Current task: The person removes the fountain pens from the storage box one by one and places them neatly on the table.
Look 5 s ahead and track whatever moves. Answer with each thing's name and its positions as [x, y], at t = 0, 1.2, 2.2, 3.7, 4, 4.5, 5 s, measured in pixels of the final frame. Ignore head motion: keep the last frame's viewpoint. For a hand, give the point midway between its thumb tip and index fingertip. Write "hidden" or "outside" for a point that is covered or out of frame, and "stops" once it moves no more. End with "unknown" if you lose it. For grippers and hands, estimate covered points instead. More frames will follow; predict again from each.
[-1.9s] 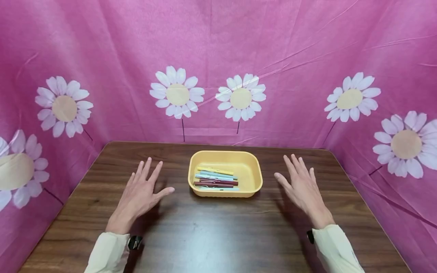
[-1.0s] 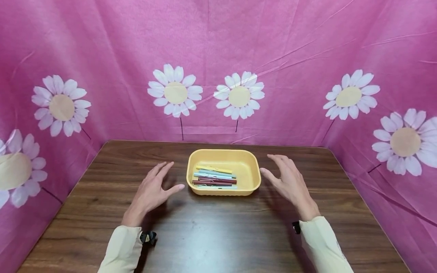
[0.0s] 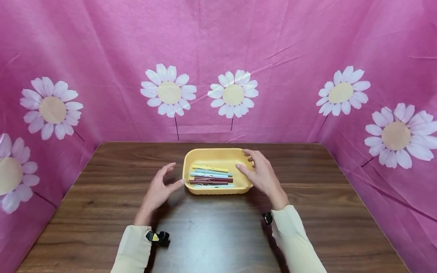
yellow fountain pen: [210, 168] [210, 168] [210, 168] [212, 168] [211, 167] [212, 163] [217, 163]
right hand: [245, 159] [227, 164] [222, 172] [225, 173] [224, 172] [227, 168] [232, 166]

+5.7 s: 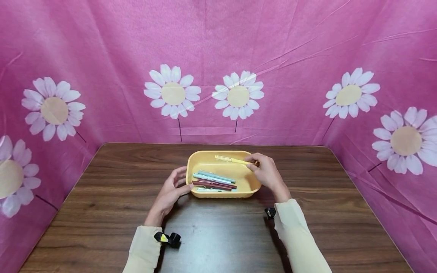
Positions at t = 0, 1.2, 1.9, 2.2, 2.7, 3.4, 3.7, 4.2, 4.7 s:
yellow fountain pen: [234, 160] [254, 161] [257, 162] [260, 160] [266, 160] [274, 163] [278, 168] stops
right hand: [251, 164] [272, 165] [275, 165] [277, 165] [283, 164] [292, 167] [294, 172] stops

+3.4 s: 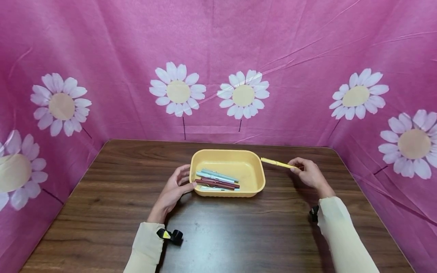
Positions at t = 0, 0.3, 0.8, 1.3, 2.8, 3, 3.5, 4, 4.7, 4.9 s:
yellow fountain pen: [279, 164] [282, 169] [283, 169] [284, 170] stops
right hand: [297, 168] [298, 172] [300, 174] [300, 174] [289, 165] [287, 165] [280, 162] [267, 160] [248, 162] [245, 163]

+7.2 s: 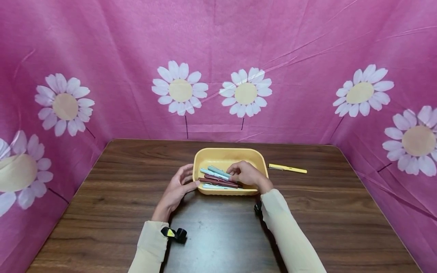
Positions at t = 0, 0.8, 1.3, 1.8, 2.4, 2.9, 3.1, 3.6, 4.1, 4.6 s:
grey-blue fountain pen: [223, 174] [224, 169] [227, 167] [232, 165] [244, 164] [256, 165] [261, 165] [269, 166] [275, 167] [279, 168]
right hand: [232, 179] [232, 174] [237, 172] [243, 169] [255, 168] [268, 169] [273, 170] [282, 171] [288, 172] [291, 172]

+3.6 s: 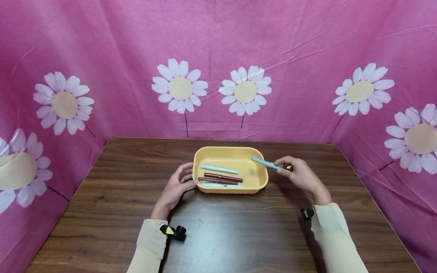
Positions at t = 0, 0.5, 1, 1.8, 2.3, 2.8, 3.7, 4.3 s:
grey-blue fountain pen: [269, 165] [275, 166] [277, 166] [284, 170] [286, 171] stops
right hand: [282, 170] [288, 171] [291, 171] [297, 173] [296, 174] [296, 173] [297, 169] [289, 161]

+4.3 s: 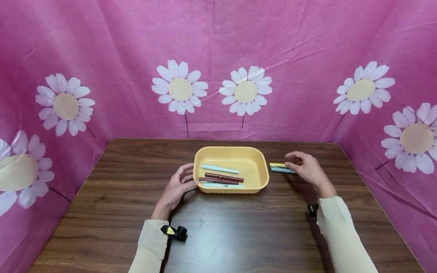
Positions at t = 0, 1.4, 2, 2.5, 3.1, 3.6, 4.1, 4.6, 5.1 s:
right hand: [292, 161] [253, 161] [243, 164] [239, 164] [234, 165] [232, 168] [230, 172] stops

